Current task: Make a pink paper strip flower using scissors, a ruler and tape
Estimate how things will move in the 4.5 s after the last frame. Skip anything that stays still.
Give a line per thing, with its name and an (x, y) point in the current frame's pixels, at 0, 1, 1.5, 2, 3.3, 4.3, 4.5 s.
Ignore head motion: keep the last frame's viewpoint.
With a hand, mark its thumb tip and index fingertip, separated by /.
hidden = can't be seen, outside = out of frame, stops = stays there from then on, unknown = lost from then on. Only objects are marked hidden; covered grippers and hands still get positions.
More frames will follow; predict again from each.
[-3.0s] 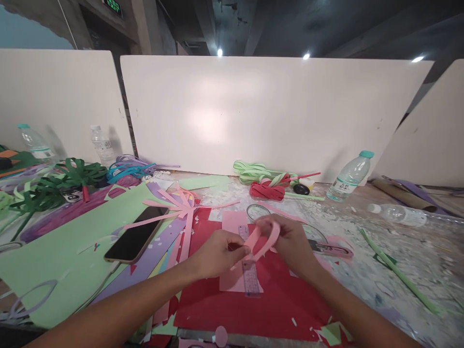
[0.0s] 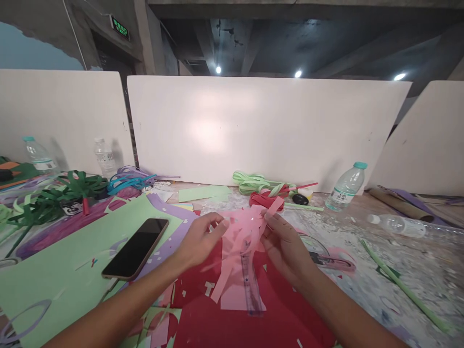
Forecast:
pink paper strip: (271, 213) (254, 271) (258, 272) (265, 290) (261, 290) (249, 292) (248, 292)
pink paper strip flower: (242, 224) (230, 224) (229, 230) stops
left hand: (229, 224)/(227, 234) (233, 227)/(224, 240) (236, 231)/(217, 247) (239, 232)/(230, 252) (239, 232)/(229, 254) (239, 236)/(242, 238) unknown
right hand: (265, 214)/(265, 213) (242, 235)/(245, 247) (240, 234)/(243, 251) (243, 234)/(249, 250) (242, 234)/(249, 252) (238, 236)/(235, 239) (238, 235)/(236, 241)

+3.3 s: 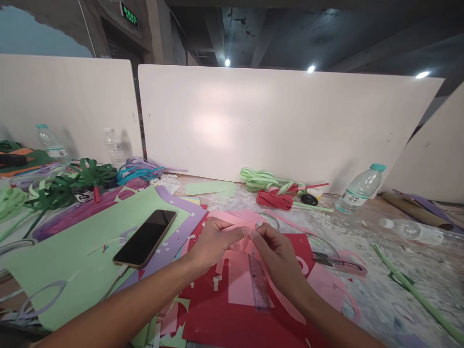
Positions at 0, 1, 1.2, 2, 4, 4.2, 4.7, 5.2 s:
pink paper strip: (273, 287) (261, 288) (260, 289) hidden hidden hidden hidden hidden
pink paper strip flower: (245, 226) (245, 226) (246, 227) (232, 208) (167, 215) stops
pink paper sheet: (241, 267) (241, 267) (241, 267) (241, 267) (241, 267) (241, 267) (247, 258) (248, 257)
left hand: (252, 228)/(240, 249) (252, 232)/(253, 234) unknown
right hand: (253, 231)/(259, 249) (250, 232)/(246, 234) (250, 232)/(248, 237) (245, 243)/(241, 249) (258, 248)/(253, 233) (267, 251)/(270, 258) (281, 305)/(285, 322) (278, 306)/(287, 316)

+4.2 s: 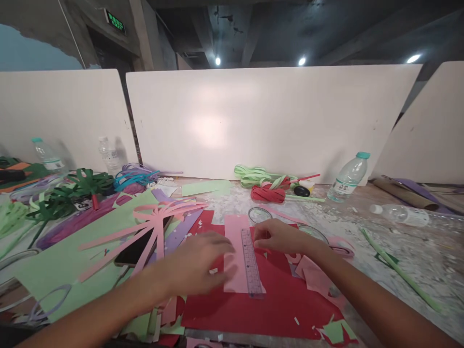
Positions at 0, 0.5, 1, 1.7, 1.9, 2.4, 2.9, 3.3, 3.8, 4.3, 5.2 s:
left hand: (230, 269)/(234, 256) (254, 296)/(257, 262) stops
right hand: (258, 243)/(260, 249) (270, 290)/(274, 305) (268, 292)/(277, 300) (265, 285)/(269, 290) (266, 282)/(266, 286) (266, 283)/(266, 287) (267, 290)/(266, 289) (271, 278)/(266, 286) (273, 251)/(279, 260) (272, 250)/(276, 255) (266, 288)/(270, 294)

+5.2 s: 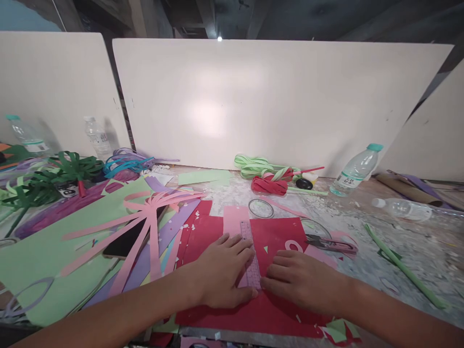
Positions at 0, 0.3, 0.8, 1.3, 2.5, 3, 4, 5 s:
clear plastic ruler: (251, 255) (250, 255) (251, 256) (250, 255) (249, 244) (248, 252) (246, 263) (236, 264)
pink paper sheet: (240, 244) (239, 244) (239, 243) (239, 244) (237, 241) (239, 257) (241, 284) (241, 283)
left hand: (257, 296)/(258, 255) (257, 296)/(258, 256) (261, 296)/(258, 255) (259, 296)/(259, 252) (257, 282)/(252, 266) (246, 320)/(247, 242) (252, 284)/(250, 235) (255, 285)/(246, 251)
right hand: (269, 285)/(272, 290) (267, 282)/(274, 293) (264, 247)/(263, 254) (266, 277)/(263, 287) (243, 209)/(242, 208) (244, 226)/(239, 216) (260, 224)/(253, 220) (261, 208)/(262, 207)

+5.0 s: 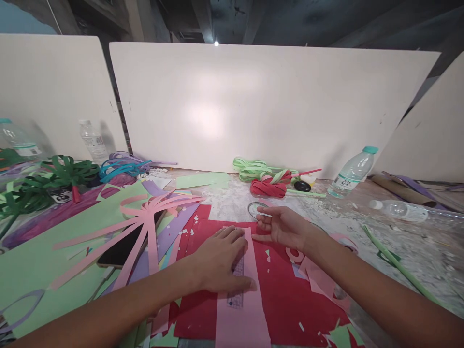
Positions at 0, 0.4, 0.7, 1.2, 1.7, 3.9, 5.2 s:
clear plastic ruler: (236, 271) (236, 271) (236, 271) (236, 271) (237, 270) (242, 264) (243, 263)
left hand: (256, 292)/(246, 256) (255, 277)/(248, 260) (260, 274)/(258, 256) (259, 268)/(253, 257) (253, 296)/(254, 237) (245, 299)/(248, 231) (243, 296)/(244, 236)
right hand: (260, 211)/(261, 210) (258, 212)/(259, 212) (260, 210)/(261, 209) (258, 212)/(259, 212) (254, 232)/(252, 222) (252, 229)/(248, 219) (252, 234)/(251, 223)

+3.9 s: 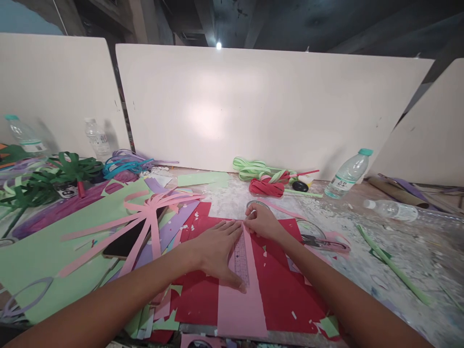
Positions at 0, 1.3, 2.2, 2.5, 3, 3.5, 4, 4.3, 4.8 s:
clear plastic ruler: (240, 257) (241, 257) (241, 259) (241, 259) (240, 259) (240, 254) (237, 248) (236, 232) (236, 240)
pink paper sheet: (241, 279) (241, 279) (240, 280) (240, 280) (240, 280) (241, 280) (239, 270) (235, 251) (234, 251)
pink paper strip: hidden hidden (244, 231) (240, 236) (239, 243) (237, 278) (243, 266) (235, 246) (228, 246)
left hand: (241, 289)/(246, 227) (240, 287)/(242, 232) (240, 289)/(241, 236) (240, 289)/(242, 234) (242, 290)/(247, 231) (237, 284)/(242, 231) (230, 283)/(238, 220) (227, 261)/(234, 210) (239, 277)/(241, 229)
right hand: (250, 226)/(246, 217) (250, 230)/(249, 220) (249, 242)/(246, 223) (248, 250)/(245, 228) (249, 263)/(244, 237) (252, 272)/(245, 250) (251, 256)/(250, 256) (246, 242)/(249, 242) (242, 241)/(246, 243)

